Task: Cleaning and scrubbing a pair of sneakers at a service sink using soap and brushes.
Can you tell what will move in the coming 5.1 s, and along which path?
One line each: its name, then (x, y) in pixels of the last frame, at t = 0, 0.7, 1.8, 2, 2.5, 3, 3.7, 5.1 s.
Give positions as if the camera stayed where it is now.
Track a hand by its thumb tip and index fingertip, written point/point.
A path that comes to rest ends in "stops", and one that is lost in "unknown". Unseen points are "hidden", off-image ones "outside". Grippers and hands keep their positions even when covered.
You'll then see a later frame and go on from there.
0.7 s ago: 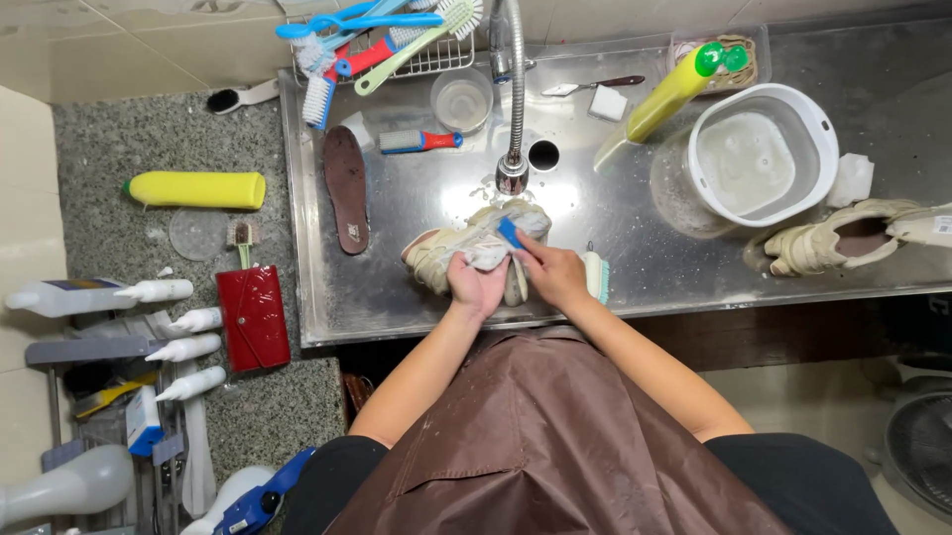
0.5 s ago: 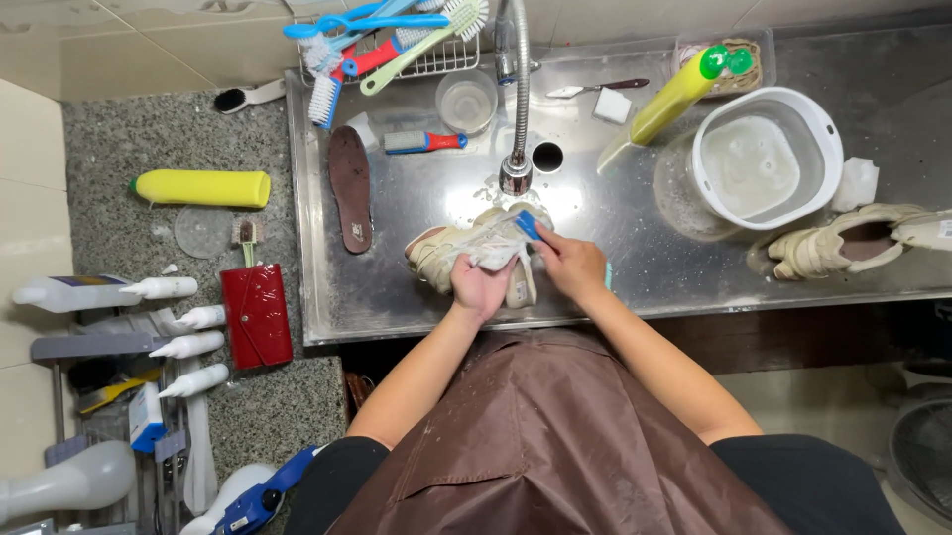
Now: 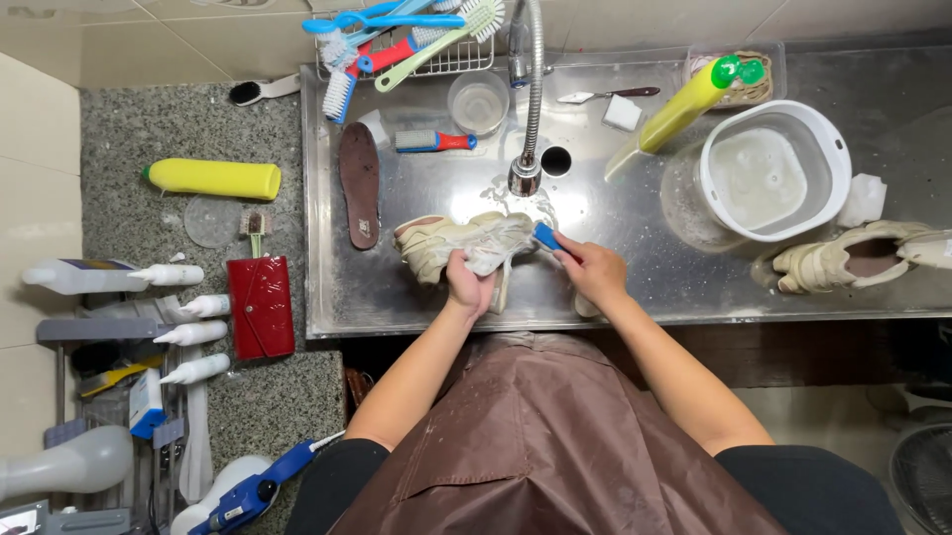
soapy cream sneaker: (464, 244) (473, 248) (477, 243) (478, 244) (473, 247) (481, 247) (496, 238) (502, 236)
small blue scrub brush: (547, 238) (521, 232) (515, 232) (523, 226) (551, 221) (553, 232) (512, 244) (536, 235)
left hand: (465, 249)/(488, 231) (468, 249)/(497, 228) (463, 248)/(495, 222) (462, 248)/(496, 222) (473, 251)/(499, 225) (481, 253)/(512, 228) (456, 231)/(509, 215) (466, 231)/(526, 219)
right hand: (556, 253)/(555, 235) (538, 248)/(527, 230) (525, 254)/(525, 231) (530, 249)/(532, 226) (556, 238)/(559, 219) (564, 250)/(561, 229) (529, 264)/(523, 242) (547, 255)/(545, 231)

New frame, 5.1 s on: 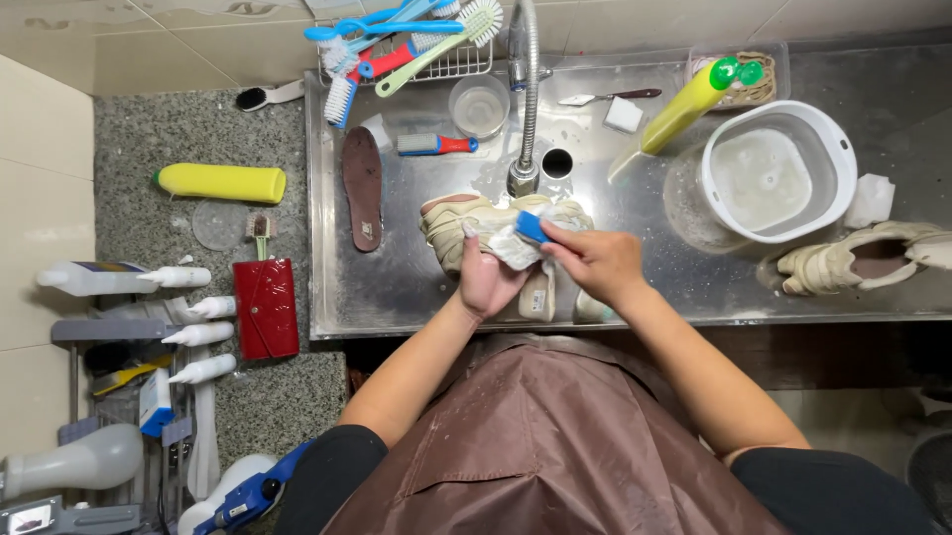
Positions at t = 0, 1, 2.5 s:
small blue scrub brush: (533, 229) (528, 243) (563, 223)
left hand: (465, 226)/(526, 214) (546, 292)/(553, 265) (462, 240)/(521, 212)
right hand: (545, 248)/(541, 225) (547, 264)/(539, 240) (568, 243)/(570, 221)

